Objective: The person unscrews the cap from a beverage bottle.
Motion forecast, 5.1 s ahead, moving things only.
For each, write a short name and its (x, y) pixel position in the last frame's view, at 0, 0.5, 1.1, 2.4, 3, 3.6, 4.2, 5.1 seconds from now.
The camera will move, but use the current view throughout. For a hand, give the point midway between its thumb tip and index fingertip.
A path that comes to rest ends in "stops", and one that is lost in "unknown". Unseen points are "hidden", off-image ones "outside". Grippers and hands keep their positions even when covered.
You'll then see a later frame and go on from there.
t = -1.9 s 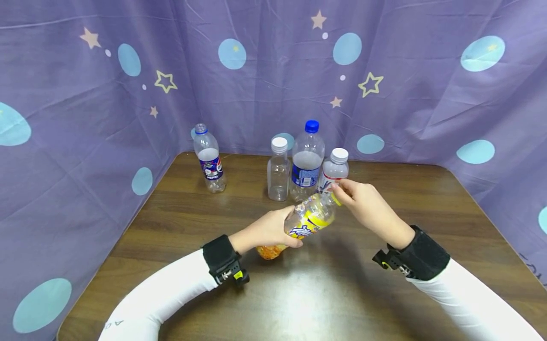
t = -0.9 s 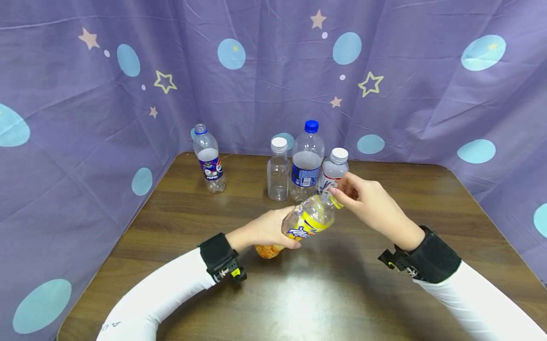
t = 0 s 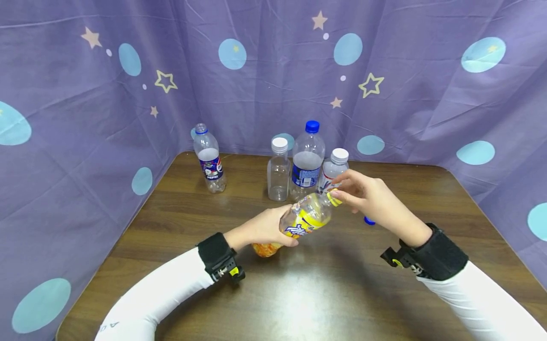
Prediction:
right hand: (338, 193) (341, 201) (342, 196) (344, 205) stops

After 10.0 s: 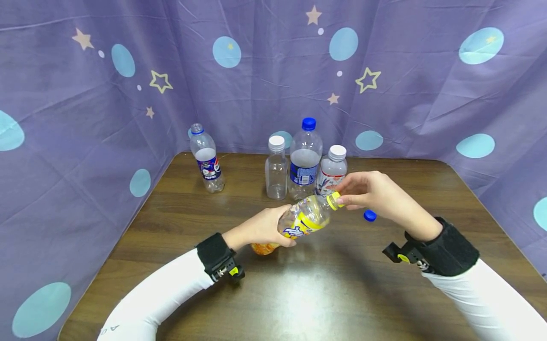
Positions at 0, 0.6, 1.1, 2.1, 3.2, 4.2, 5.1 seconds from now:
yellow bottle cap: (336, 199) (335, 198) (336, 199) (336, 199) (335, 199) (335, 200) (347, 187)
right hand: (341, 199) (341, 197) (339, 197) (338, 196) (339, 199) (339, 200) (353, 187)

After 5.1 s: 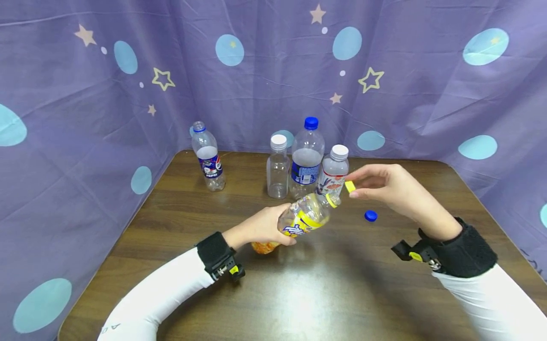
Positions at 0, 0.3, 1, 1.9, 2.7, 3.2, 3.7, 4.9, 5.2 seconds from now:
yellow-label juice bottle: (294, 221) (293, 220) (296, 220) (293, 219) (152, 154) (172, 169) (178, 170) stops
yellow bottle cap: (350, 187) (392, 170) (384, 217) stops
left hand: (301, 229) (301, 228) (303, 230) (300, 227) (167, 154) (186, 169) (183, 173) (262, 227) (274, 164)
right hand: (355, 187) (395, 173) (389, 220) (372, 190) (365, 237) (364, 236) (365, 236) (360, 230) (360, 229)

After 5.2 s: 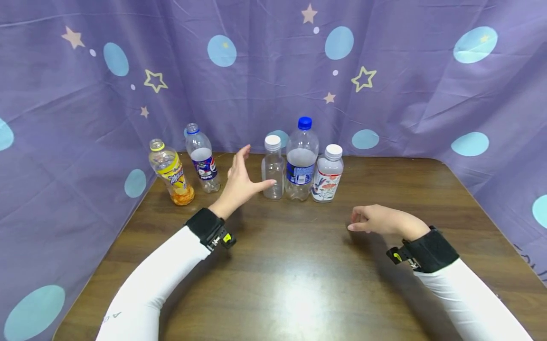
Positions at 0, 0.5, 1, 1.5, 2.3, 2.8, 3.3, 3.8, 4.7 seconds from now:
clear bottle with small red label: (273, 170) (273, 170) (273, 170) (261, 153) (281, 216) (292, 210) (295, 215) (294, 215) (291, 217)
white bottle cap: (273, 141) (273, 141) (272, 141) (258, 112) (306, 190) (320, 187) (327, 186) (326, 192) (325, 190)
left hand: (269, 165) (273, 160) (281, 169) (275, 160) (287, 224) (298, 217) (302, 222) (301, 224) (298, 226)
right hand: (356, 228) (358, 221) (356, 216) (353, 214) (350, 212) (331, 162) (325, 184) stops

